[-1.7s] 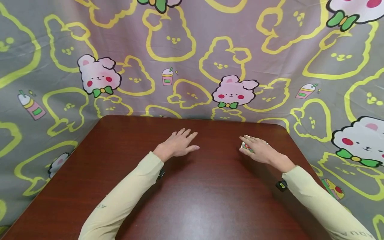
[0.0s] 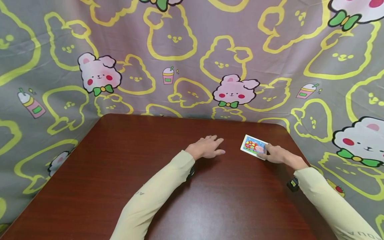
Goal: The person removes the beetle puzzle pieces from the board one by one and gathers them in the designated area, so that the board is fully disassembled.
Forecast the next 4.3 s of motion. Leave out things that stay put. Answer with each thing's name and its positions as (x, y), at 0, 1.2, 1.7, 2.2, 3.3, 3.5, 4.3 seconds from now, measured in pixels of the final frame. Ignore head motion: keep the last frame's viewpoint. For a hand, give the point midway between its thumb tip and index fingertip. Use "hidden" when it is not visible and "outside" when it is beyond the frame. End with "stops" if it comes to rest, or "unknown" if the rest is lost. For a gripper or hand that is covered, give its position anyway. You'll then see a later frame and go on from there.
white-framed beetle puzzle board: (254, 147) (247, 152) (241, 153) (235, 154) (219, 152) (217, 152) (203, 150)
blue puzzle piece with red-orange corner: (249, 139) (240, 145) (235, 146) (228, 147) (213, 146) (210, 146) (197, 145)
blue sky edge puzzle piece: (256, 141) (248, 146) (242, 147) (235, 148) (219, 146) (216, 146) (203, 144)
blue sky corner puzzle piece: (262, 145) (254, 149) (248, 149) (242, 149) (226, 147) (223, 146) (209, 145)
right hand: (262, 155) (253, 156) (248, 157) (243, 158) (226, 158) (224, 158) (210, 157)

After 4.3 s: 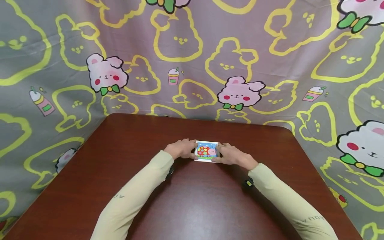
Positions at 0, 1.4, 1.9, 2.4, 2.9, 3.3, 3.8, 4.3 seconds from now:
right hand: (214, 158) (205, 148) (201, 145) (197, 147) stops

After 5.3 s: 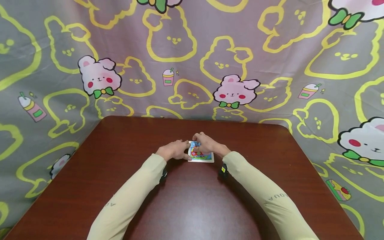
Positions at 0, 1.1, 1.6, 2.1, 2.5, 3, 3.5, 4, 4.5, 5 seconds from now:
blue puzzle piece with red-orange corner: (195, 144) (197, 143) (205, 141) (217, 141) (226, 141) (231, 143) (234, 145) stops
right hand: (193, 146) (194, 145) (203, 142) (217, 141) (227, 141) (232, 143) (235, 144) (235, 143) (227, 141) (217, 141)

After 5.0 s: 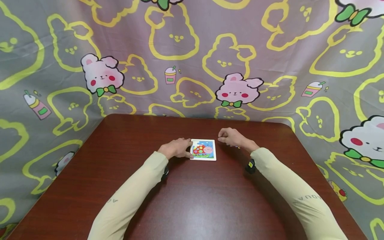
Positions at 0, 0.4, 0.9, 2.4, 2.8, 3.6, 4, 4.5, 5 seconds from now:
blue sky edge puzzle piece: (203, 143) (203, 143) (203, 143) (202, 143) (202, 141) (201, 142) (208, 142) (218, 141) (229, 140)
right hand: (219, 139) (212, 140) (205, 142) (203, 144) (203, 143) (202, 142) (209, 141) (220, 140) (231, 140)

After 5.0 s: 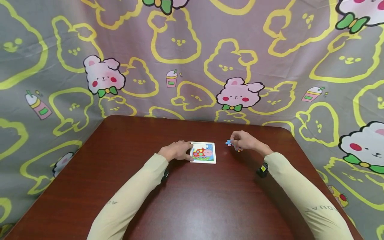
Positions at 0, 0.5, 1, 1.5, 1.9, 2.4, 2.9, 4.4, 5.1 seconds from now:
blue sky edge puzzle piece: (229, 143) (237, 142) (242, 144) (246, 146) (247, 146) stops
right hand: (231, 143) (239, 141) (244, 143) (248, 145) (248, 146) (249, 146) (248, 143) (215, 145) (211, 148)

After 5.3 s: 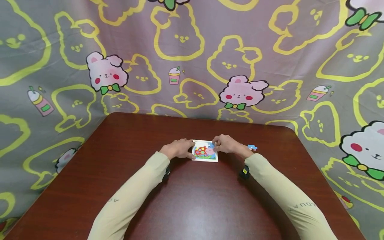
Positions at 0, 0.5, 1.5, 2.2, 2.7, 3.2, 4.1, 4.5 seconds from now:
blue sky corner puzzle piece: (211, 145) (212, 145) (210, 142) (225, 140) (236, 141) (246, 143) (260, 146) (263, 149)
right hand: (212, 147) (213, 146) (210, 142) (226, 139) (238, 140) (247, 142) (261, 146) (264, 148)

